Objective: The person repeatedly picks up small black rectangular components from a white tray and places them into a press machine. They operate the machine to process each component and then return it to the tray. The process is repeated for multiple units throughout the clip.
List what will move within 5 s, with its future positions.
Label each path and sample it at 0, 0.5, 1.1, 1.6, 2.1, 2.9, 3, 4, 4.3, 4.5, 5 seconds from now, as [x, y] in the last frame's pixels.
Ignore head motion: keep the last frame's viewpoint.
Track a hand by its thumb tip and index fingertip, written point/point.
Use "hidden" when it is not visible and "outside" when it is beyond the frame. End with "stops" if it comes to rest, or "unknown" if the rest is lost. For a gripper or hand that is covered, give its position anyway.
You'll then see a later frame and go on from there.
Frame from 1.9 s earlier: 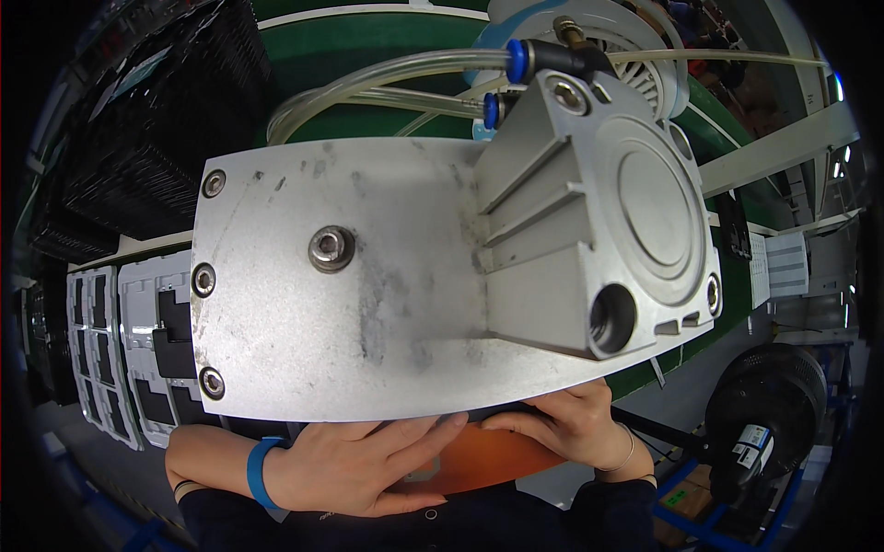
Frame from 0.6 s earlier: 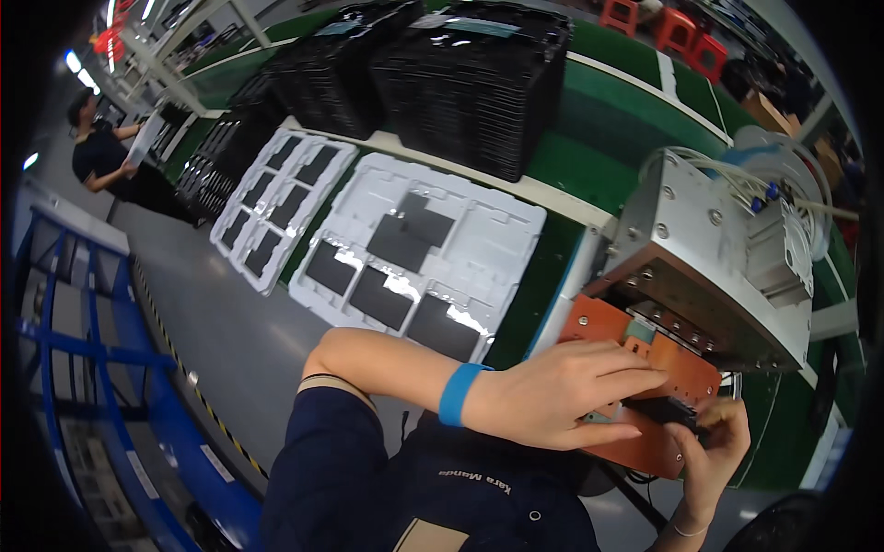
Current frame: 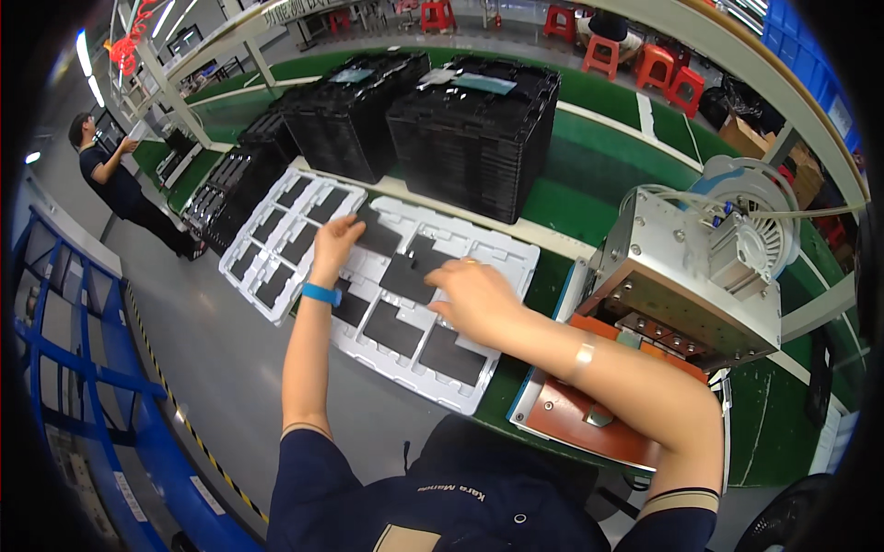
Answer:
black L-shaped component: [407, 280] [401, 275] [663, 410] [642, 403] [640, 400] [654, 377] [652, 377] [644, 397] [651, 380] [665, 385] [667, 440]
left hand: [360, 226]/[354, 215] [373, 249]/[384, 240] [473, 329]/[492, 288] [570, 477]/[611, 427] [568, 477]/[606, 430] [578, 462]/[612, 411] [577, 463]/[609, 414] [567, 469]/[604, 422] [578, 460]/[612, 416] [585, 450]/[621, 406] [631, 435]/[609, 439]
right hand: [434, 313]/[437, 287] [416, 289]/[427, 266] [664, 426]/[673, 402] [634, 404]/[634, 379] [632, 403]/[638, 373] [639, 419]/[654, 393] [637, 421]/[653, 395] [633, 428]/[653, 401] [638, 423]/[652, 399] [644, 426]/[659, 397] [665, 416]/[661, 404]

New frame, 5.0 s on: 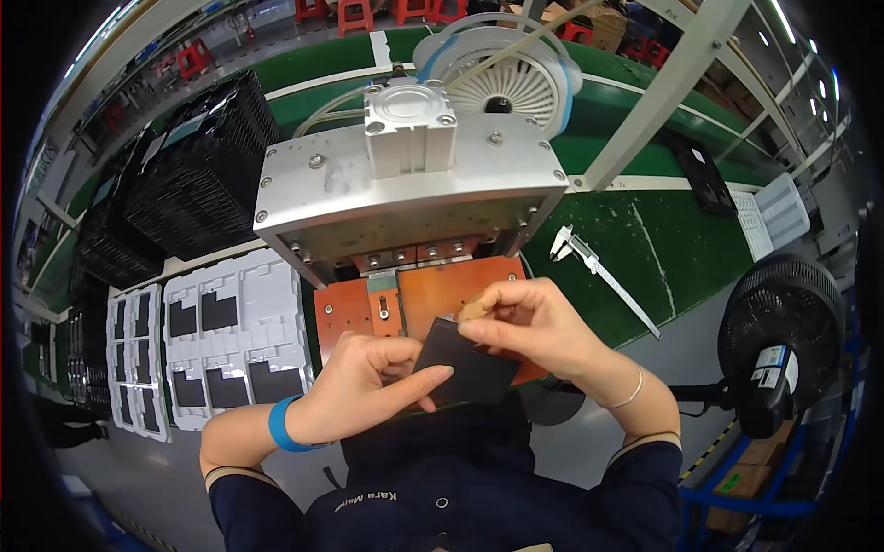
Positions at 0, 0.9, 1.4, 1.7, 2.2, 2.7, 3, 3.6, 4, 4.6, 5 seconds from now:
black L-shaped component: [467, 367] [387, 370] [378, 350] [386, 353] [380, 356] [380, 354] [380, 353] [381, 354] [375, 353] [264, 297] [262, 300]
silver digital caliper: [597, 268] [597, 268] [620, 277] [581, 291] [498, 332] [497, 330] [503, 338] [495, 345] [501, 342] [620, 265] [613, 267]
left hand: [446, 371]/[431, 385] [390, 402]/[406, 384] [401, 362]/[407, 345] [412, 368]/[413, 360] [411, 370]/[412, 361] unknown
right hand: [469, 334]/[462, 322] [567, 300]/[573, 272] [624, 289]/[628, 267] [583, 320]/[599, 281] [509, 353]/[528, 305] [505, 351]/[525, 305] [510, 359]/[531, 312] [505, 365]/[525, 318] [514, 360]/[537, 309] [616, 270]/[628, 260] [613, 273]/[624, 264]

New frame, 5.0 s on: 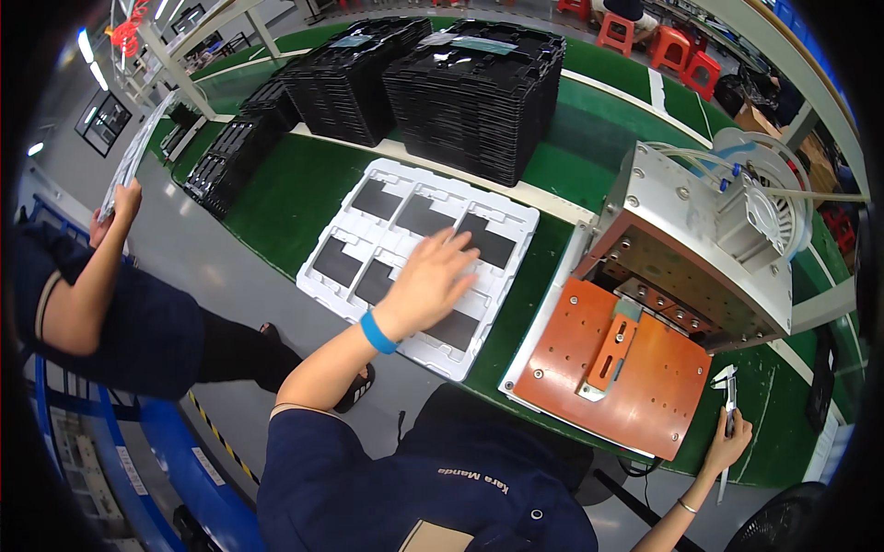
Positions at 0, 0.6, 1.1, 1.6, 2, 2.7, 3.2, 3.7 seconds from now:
black L-shaped component: [337, 264] [341, 266] [408, 252] [442, 257] stops
black L-shaped component: [453, 328] [438, 313] [528, 351] [638, 393] [634, 383] [644, 379] [654, 343] [652, 345]
left hand: [460, 275]/[467, 250] [374, 247]/[365, 248] [444, 225]/[428, 231] [550, 381]/[569, 348] [548, 468]/[601, 409] [544, 472]/[596, 412] [573, 441]/[619, 370] [572, 446]/[613, 383]
right hand: [725, 412]/[736, 410] [438, 352]/[456, 325] [450, 357]/[451, 344] [639, 396]/[653, 382] [634, 386]/[637, 359] [641, 395]/[656, 365] [635, 391]/[654, 366] [632, 398]/[651, 372]

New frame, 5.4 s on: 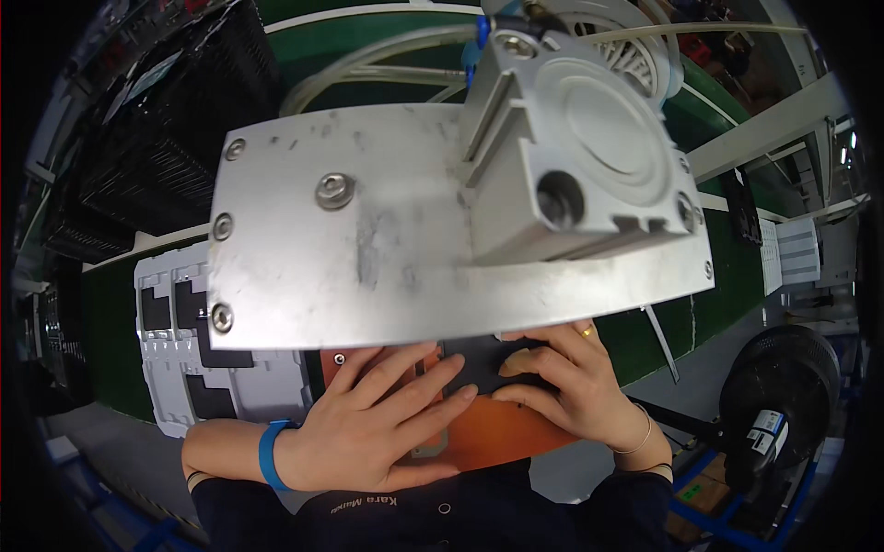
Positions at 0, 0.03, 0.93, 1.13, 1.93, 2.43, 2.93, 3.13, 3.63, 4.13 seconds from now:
black L-shaped component: [221, 351] [221, 351] [212, 350] [231, 322] [505, 386] [481, 398] [480, 395] [492, 401] [480, 348] [482, 351]
black L-shaped component: [481, 364] [479, 362] [163, 384] [180, 383] [169, 395] stops
left hand: [453, 473]/[462, 399] [452, 470]/[462, 397] [144, 382]/[135, 367] [167, 380]/[155, 371] [271, 416]/[250, 389] [467, 487]/[470, 423] [465, 482]/[469, 417] [462, 492]/[465, 420] [463, 459]/[467, 374] [464, 460]/[470, 382]
right hand: [501, 394]/[510, 372] [502, 392]/[510, 370] [243, 368]/[244, 334] [254, 352]/[256, 306] [538, 378]/[537, 355] [494, 374]/[476, 353] [499, 373]/[486, 349] [512, 421]/[519, 386] [502, 382]/[508, 346] [502, 388]/[512, 357]

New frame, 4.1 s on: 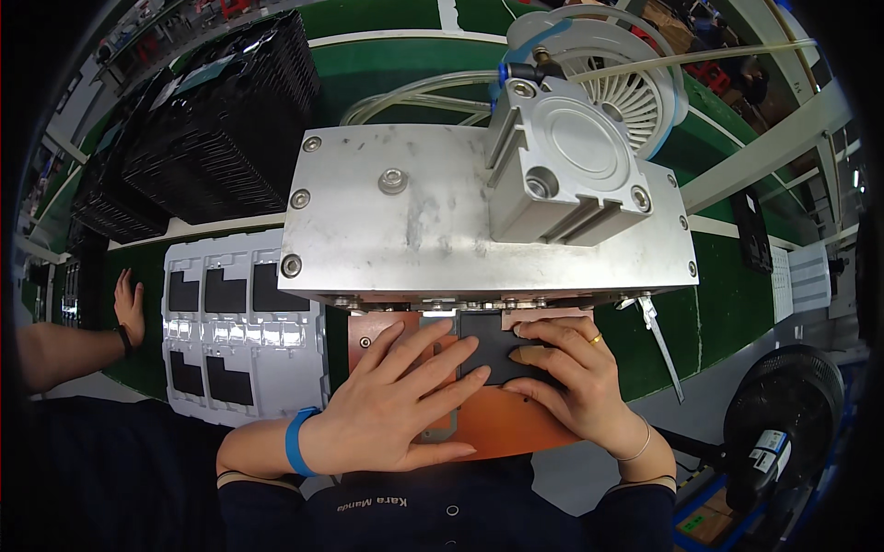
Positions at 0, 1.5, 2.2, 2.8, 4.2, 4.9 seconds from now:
black L-shaped component: [495, 351] [239, 386] [294, 377] [293, 378] [294, 377] [286, 386]
left hand: [471, 453]/[482, 378] [224, 369]/[201, 342] [316, 393]/[304, 368] [308, 393]/[303, 369] [305, 393]/[302, 366] [250, 350]/[243, 350]
right hand: [511, 387]/[522, 356] [504, 407]/[518, 379] [509, 404]/[521, 381] [503, 407]/[516, 385] [498, 410]/[512, 388] [506, 397]/[516, 378]

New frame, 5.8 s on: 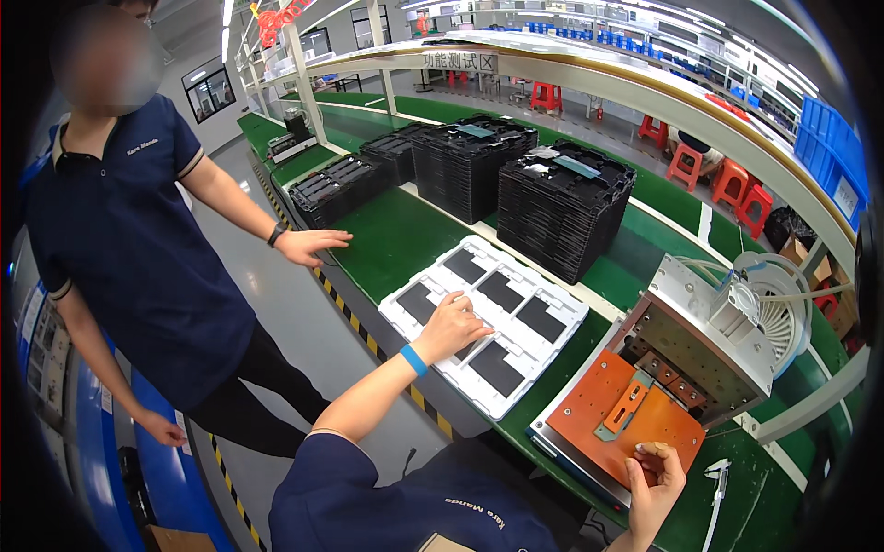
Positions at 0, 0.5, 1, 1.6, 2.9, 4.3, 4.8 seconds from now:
black L-shaped component: [461, 342] hidden hidden [648, 450] [625, 446] [640, 431] [637, 428]
left hand: [490, 333]/[474, 331] [542, 391]/[516, 378] [568, 449]/[544, 431] [551, 397]/[565, 389] [565, 488]/[611, 460] [578, 475]/[621, 441] [575, 472]/[616, 439]
right hand: [630, 461]/[643, 450] [608, 462]/[624, 451] [526, 460]/[537, 459] [660, 468]/[672, 449] [641, 439]/[646, 416] [635, 456]/[652, 433] [632, 453]/[649, 433]

